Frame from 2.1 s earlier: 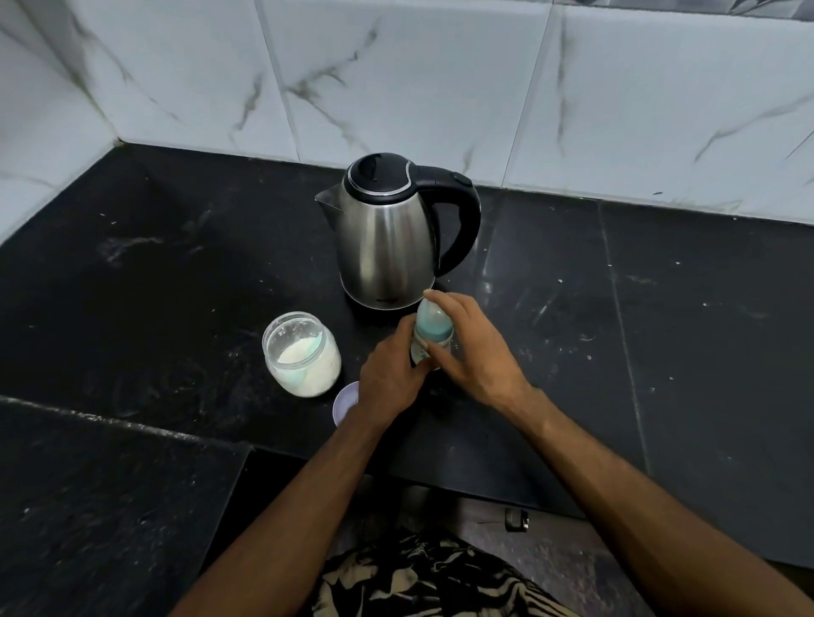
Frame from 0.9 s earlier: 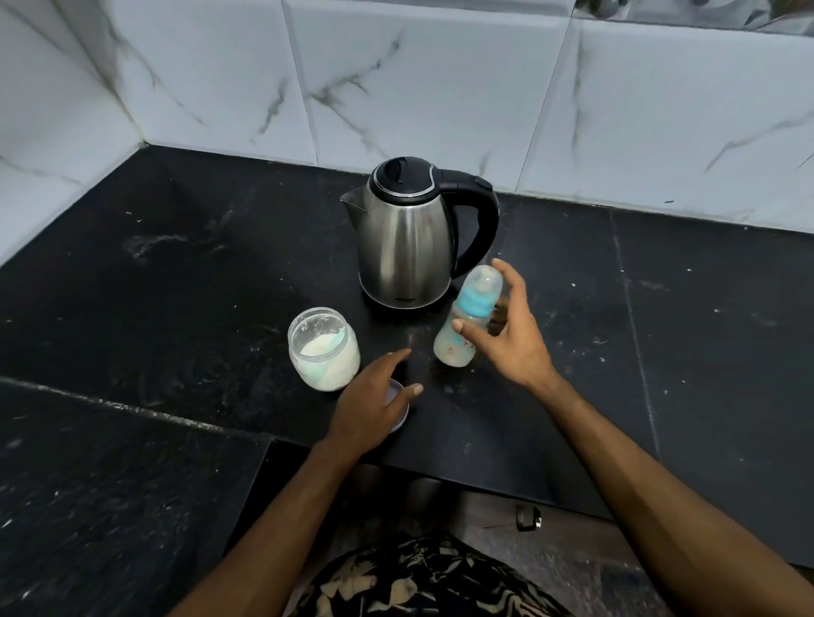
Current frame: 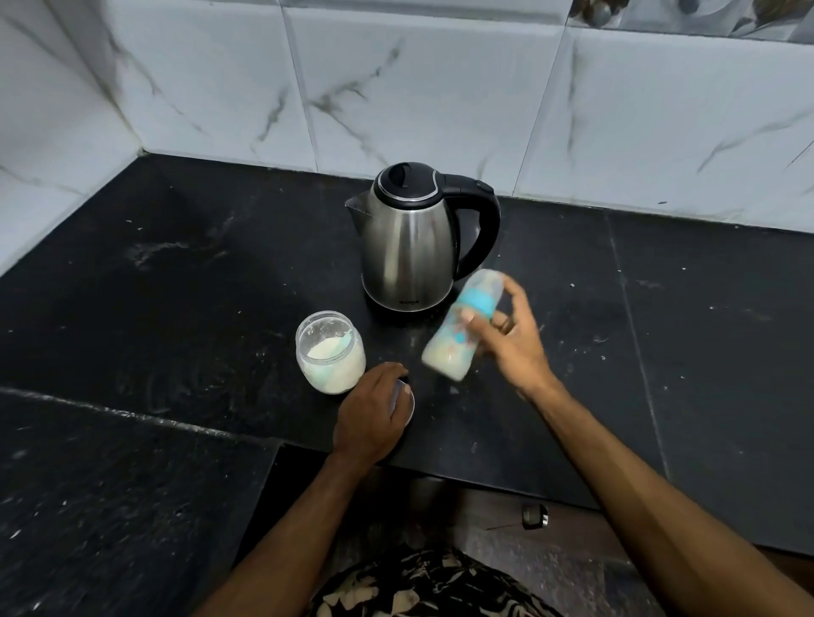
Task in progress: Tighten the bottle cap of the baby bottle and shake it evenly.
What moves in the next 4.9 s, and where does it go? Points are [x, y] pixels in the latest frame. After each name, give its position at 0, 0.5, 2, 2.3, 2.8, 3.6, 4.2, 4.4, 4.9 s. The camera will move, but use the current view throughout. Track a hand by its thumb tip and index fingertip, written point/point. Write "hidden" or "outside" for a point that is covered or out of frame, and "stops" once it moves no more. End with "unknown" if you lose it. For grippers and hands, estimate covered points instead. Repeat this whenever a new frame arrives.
baby bottle with teal collar and clear cap: [463, 326] [476, 303] [452, 354] [462, 340] [460, 334] [496, 312] [459, 332] [449, 346] [458, 334]
right hand: [465, 315]/[489, 278] [482, 291]/[505, 266] [452, 351]/[468, 294] [465, 331]/[489, 288] [463, 326]/[485, 281] [499, 304]/[524, 278] [462, 327]/[482, 281] [454, 340]/[472, 290] [463, 327]/[483, 285]

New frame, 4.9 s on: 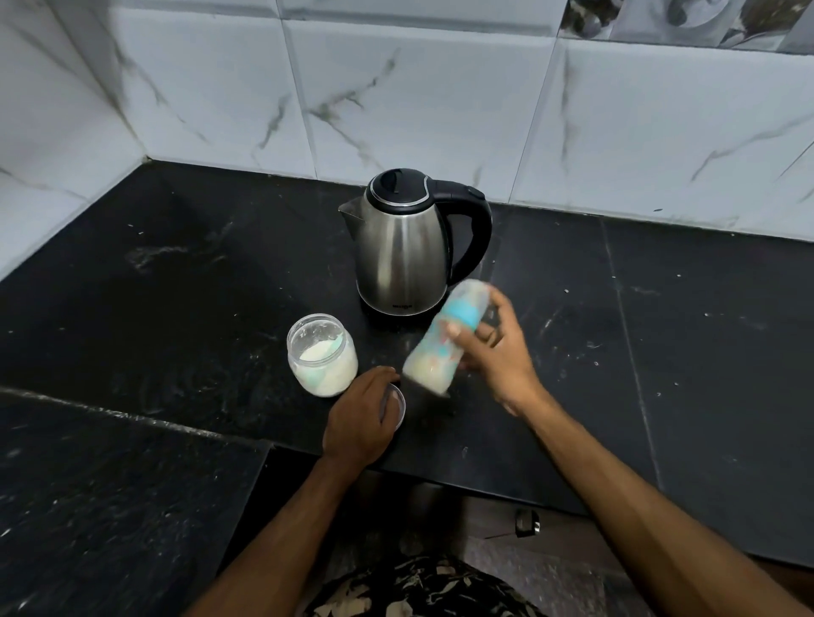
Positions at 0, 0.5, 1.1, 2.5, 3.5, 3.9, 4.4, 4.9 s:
baby bottle with teal collar and clear cap: [446, 337] [462, 322] [460, 321] [461, 327] [428, 366] [431, 362] [467, 320] [427, 357]
right hand: [451, 330]/[473, 289] [466, 311]/[489, 288] [463, 309]/[489, 287] [466, 316]/[489, 292] [428, 359]/[448, 309] [432, 358]/[451, 308] [474, 307]/[495, 290] [428, 347]/[447, 305]

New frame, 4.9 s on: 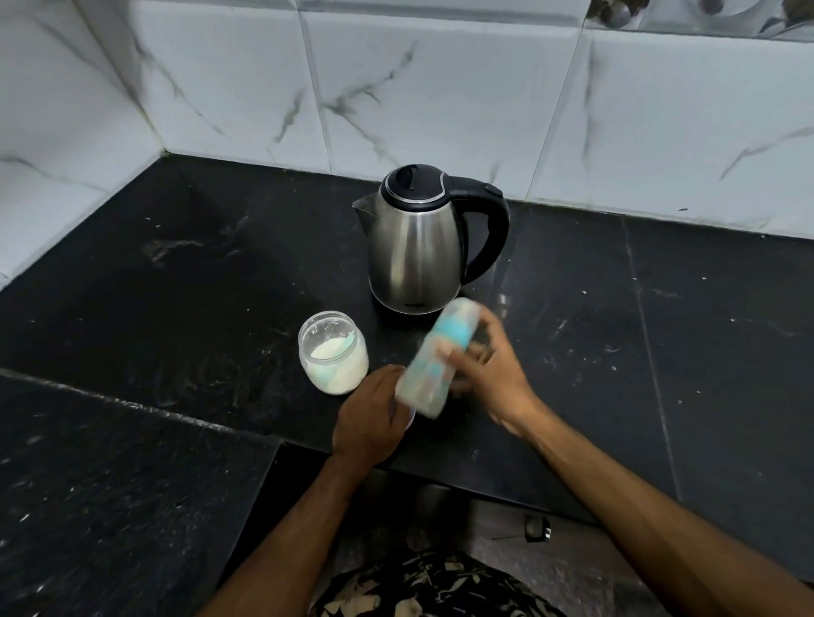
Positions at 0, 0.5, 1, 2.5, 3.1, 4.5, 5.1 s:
baby bottle with teal collar and clear cap: [439, 357] [446, 348] [477, 322] [467, 320] [448, 340] [469, 324] [455, 345]
right hand: [440, 347]/[461, 305] [447, 340]/[470, 300] [484, 313]/[497, 292] [469, 315]/[497, 278] [458, 327]/[475, 298] [472, 318]/[493, 291] [460, 336]/[482, 299]

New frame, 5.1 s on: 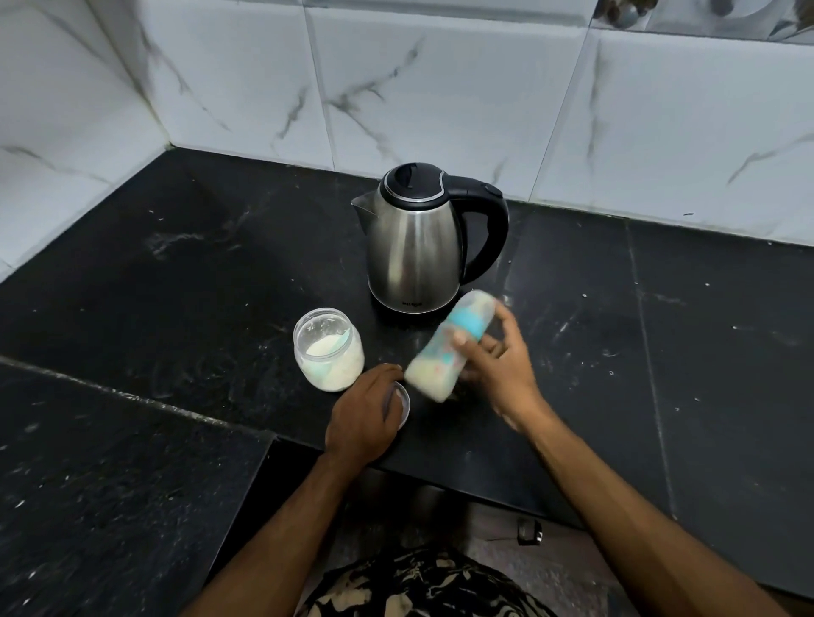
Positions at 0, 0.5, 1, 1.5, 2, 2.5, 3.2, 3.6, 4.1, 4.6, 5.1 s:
baby bottle with teal collar and clear cap: [450, 346] [469, 326] [428, 379] [450, 341] [470, 326] [424, 373] [418, 378] [426, 365] [461, 329] [450, 332] [428, 363]
right hand: [455, 336]/[479, 300] [472, 320]/[498, 295] [429, 372]/[448, 322] [452, 328]/[479, 295] [475, 315]/[496, 294] [426, 365]/[445, 317] [422, 373]/[439, 317] [427, 360]/[447, 307] [472, 315]/[492, 292] [460, 321]/[479, 293] [431, 355]/[449, 307]

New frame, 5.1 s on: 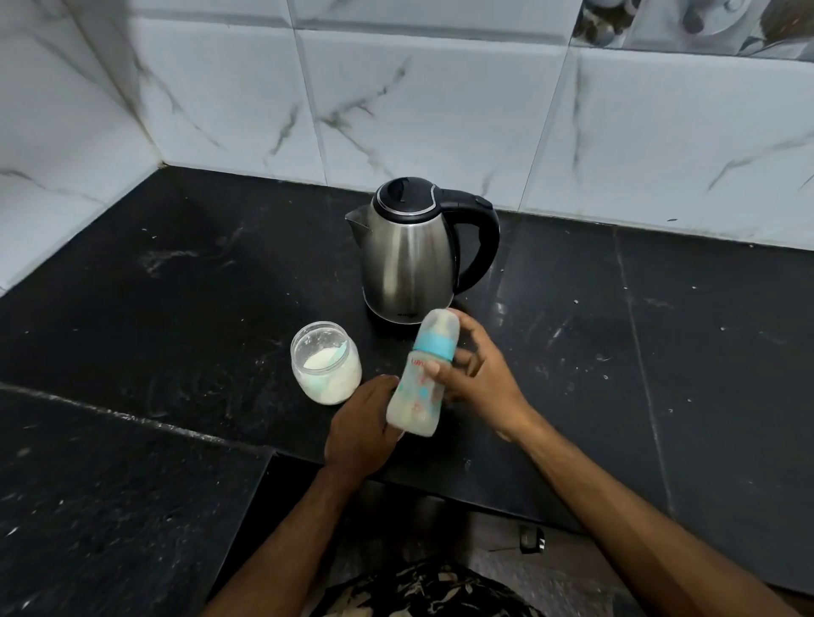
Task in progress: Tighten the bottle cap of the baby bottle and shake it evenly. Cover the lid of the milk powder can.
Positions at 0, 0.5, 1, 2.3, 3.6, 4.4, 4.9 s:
baby bottle with teal collar and clear cap: [425, 373] [463, 325] [426, 367] [478, 322] [458, 318] [445, 329] [445, 329]
left hand: [406, 415]/[400, 384] [395, 406]/[399, 385] [402, 410]/[400, 382] [394, 405]/[399, 384] [394, 404]/[399, 385] [400, 399]/[399, 385] [408, 387]/[399, 373]
right hand: [427, 365]/[444, 317] [470, 314]/[488, 293] [431, 359]/[447, 308] [483, 312]/[502, 294] [442, 332]/[474, 270] [444, 358]/[479, 302] [447, 403]/[461, 369]

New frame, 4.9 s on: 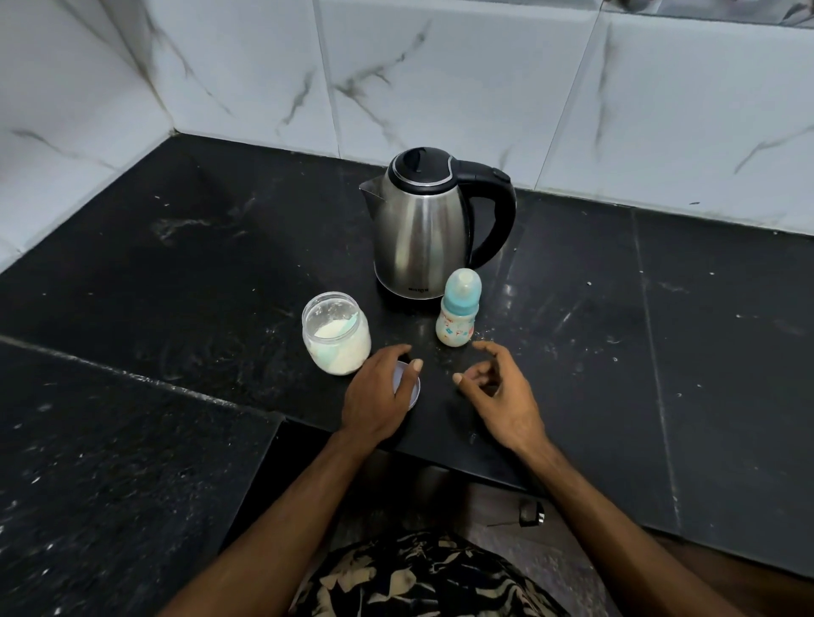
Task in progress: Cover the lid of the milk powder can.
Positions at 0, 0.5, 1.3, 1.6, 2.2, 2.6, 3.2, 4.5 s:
round lavender lid: [403, 384] [394, 380] [380, 344] [341, 310] [320, 317] [319, 314] [320, 318] [321, 321]
left hand: [417, 360]/[408, 347] [417, 388]/[388, 356] [335, 372]/[336, 371] [346, 358]/[301, 319] [358, 349]/[317, 305] [358, 347]/[315, 305] stops
right hand: [455, 377]/[471, 345] [433, 399]/[443, 354] [376, 374]/[380, 311] [345, 339]/[324, 281] [327, 347]/[300, 294] [316, 323]/[331, 276] [325, 345]/[303, 291] [338, 352]/[298, 301]

